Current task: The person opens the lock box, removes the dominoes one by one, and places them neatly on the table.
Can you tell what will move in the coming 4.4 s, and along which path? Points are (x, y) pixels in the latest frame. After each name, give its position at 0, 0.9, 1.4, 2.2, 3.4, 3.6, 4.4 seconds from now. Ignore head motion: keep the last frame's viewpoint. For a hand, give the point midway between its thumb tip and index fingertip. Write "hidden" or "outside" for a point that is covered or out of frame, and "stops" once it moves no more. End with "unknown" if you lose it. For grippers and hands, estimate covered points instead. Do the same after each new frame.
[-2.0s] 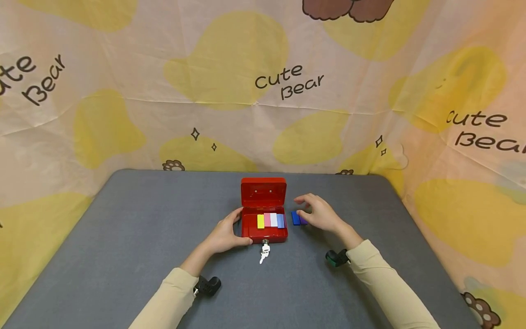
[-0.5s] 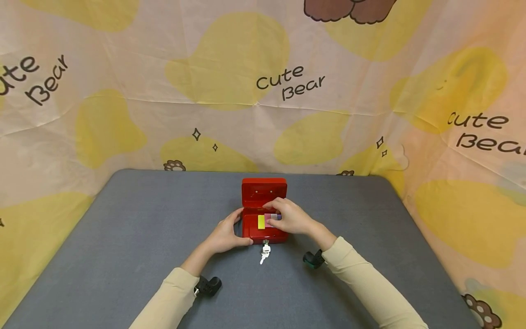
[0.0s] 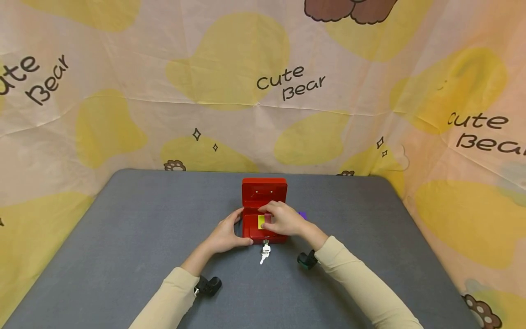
yellow domino: (261, 222) (261, 222) (261, 223) (261, 223) (263, 223) (264, 221) (272, 216)

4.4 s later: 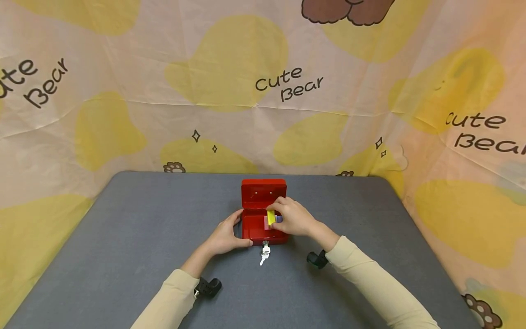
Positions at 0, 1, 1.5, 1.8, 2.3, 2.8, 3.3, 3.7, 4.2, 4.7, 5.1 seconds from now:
yellow domino: (271, 218) (297, 213) (306, 213) (310, 215) stops
right hand: (266, 219) (292, 214) (302, 214) (305, 217) (306, 218) (305, 220) (306, 219) (304, 219) (304, 216) (300, 214) (292, 214)

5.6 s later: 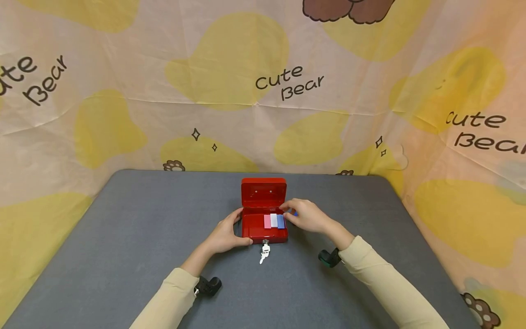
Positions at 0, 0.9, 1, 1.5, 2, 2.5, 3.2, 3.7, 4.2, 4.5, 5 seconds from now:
pink domino: (267, 221) (267, 221) (267, 221) (267, 221) (266, 222) (257, 224) (255, 224) (254, 224) (246, 224) stops
white domino: (274, 220) (274, 220) (274, 220) (274, 220) (272, 224) (264, 225) (262, 223) (260, 223) (253, 223) stops
light blue domino: (280, 221) (280, 221) (280, 221) (277, 223) (274, 225) (270, 226) (269, 224) (268, 224) (260, 225) stops
right hand: (279, 213) (267, 214) (266, 214) (262, 215) (261, 215) (256, 217) (261, 216) (259, 217) (255, 218) (254, 217) (251, 215)

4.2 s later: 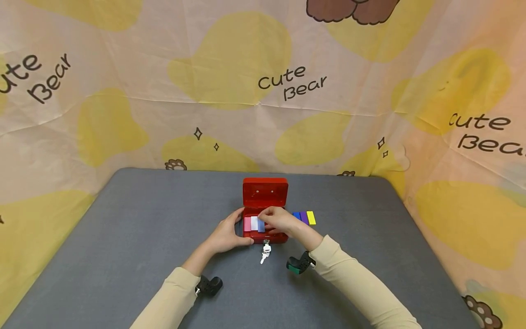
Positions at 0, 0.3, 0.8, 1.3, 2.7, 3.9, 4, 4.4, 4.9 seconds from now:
pink domino: (247, 224) (247, 224) (247, 224) (247, 224) (247, 224) (248, 223) (248, 223) (250, 221) (258, 220)
right hand: (256, 218) (255, 217) (252, 215) (247, 216) (243, 224) (243, 223) (243, 223) (245, 221) (253, 219)

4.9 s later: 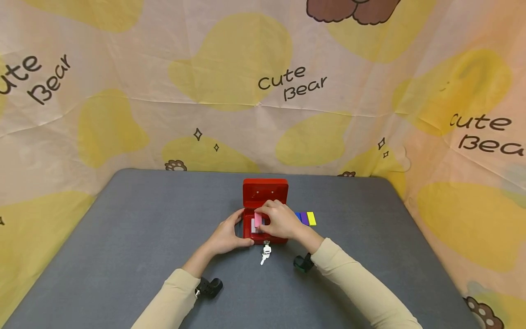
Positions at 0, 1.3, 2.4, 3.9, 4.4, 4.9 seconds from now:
pink domino: (258, 220) (290, 211) (315, 212) (318, 218) stops
right hand: (253, 220) (286, 212) (311, 213) (314, 219) (314, 219) (311, 214)

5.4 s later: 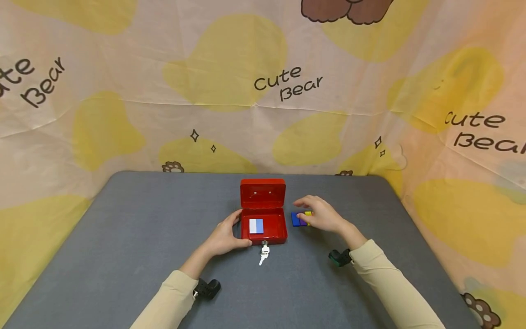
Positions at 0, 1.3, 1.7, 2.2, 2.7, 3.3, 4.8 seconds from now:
right hand: (293, 211) (260, 219) (254, 221) (250, 225) stops

